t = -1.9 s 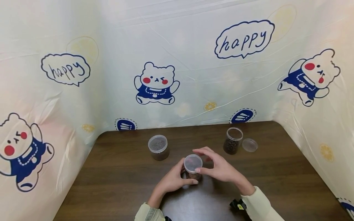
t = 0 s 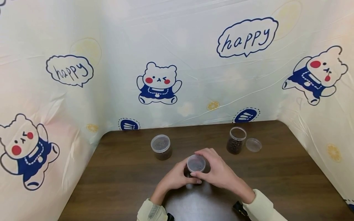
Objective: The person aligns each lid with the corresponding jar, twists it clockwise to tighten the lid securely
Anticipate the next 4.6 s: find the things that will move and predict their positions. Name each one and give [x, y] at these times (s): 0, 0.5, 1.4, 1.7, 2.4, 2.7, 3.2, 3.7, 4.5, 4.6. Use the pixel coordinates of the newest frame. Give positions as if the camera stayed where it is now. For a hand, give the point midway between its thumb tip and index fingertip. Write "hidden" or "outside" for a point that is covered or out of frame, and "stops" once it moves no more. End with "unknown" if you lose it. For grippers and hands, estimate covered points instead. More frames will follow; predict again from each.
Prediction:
clear jar of brown bits: [196, 171] [196, 172] [196, 172] [196, 172] [196, 172] [196, 171] [197, 164] [199, 154] [200, 143] [199, 143]
clear round plastic lid: [196, 163] [196, 164] [196, 163] [196, 163] [197, 163] [197, 163] [197, 155] [199, 144] [200, 135] [200, 135]
left hand: [196, 170] [196, 171] [195, 170] [195, 170] [191, 171] [191, 170] [192, 163] [194, 153] [195, 143] [195, 143]
right hand: [188, 164] [187, 165] [189, 165] [189, 167] [191, 168] [191, 167] [193, 159] [195, 149] [196, 139] [196, 139]

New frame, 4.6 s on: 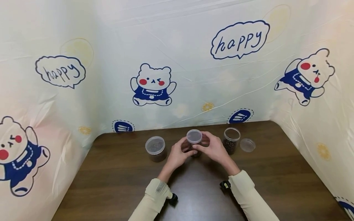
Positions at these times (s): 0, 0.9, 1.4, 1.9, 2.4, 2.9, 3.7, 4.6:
left hand: [190, 144] [188, 145] [188, 145] [185, 141] [190, 135] [207, 133] [221, 135] [224, 138]
right hand: [191, 140] [191, 141] [191, 141] [193, 139] [199, 136] [217, 129] [237, 133] [240, 146]

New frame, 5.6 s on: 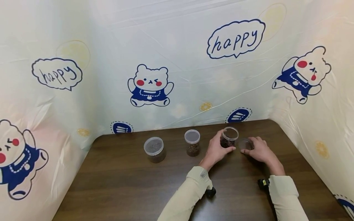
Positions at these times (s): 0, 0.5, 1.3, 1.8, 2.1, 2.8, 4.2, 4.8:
clear jar of black bits: [228, 139] [225, 140] [209, 154] [195, 165] [191, 171] [191, 171] [195, 171] [194, 172]
clear round plastic lid: [246, 145] [245, 145] [229, 150] [222, 164] [221, 168] [219, 171] [220, 165] [219, 165]
left hand: [226, 138] [223, 138] [210, 153] [196, 164] [192, 170] [192, 170] [195, 171] [194, 172]
right hand: [241, 146] [240, 145] [224, 151] [218, 165] [216, 169] [213, 173] [214, 164] [213, 166]

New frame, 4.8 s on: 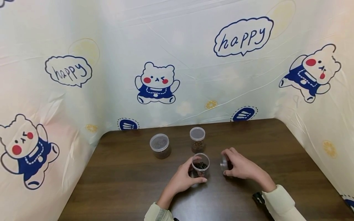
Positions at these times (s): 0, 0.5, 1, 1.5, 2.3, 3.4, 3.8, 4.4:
clear round plastic lid: [224, 163] [227, 157] [219, 151] [203, 159] [200, 161] stops
right hand: [218, 164] [220, 158] [210, 153] [196, 160] [192, 162] [192, 163] [192, 164] [194, 161]

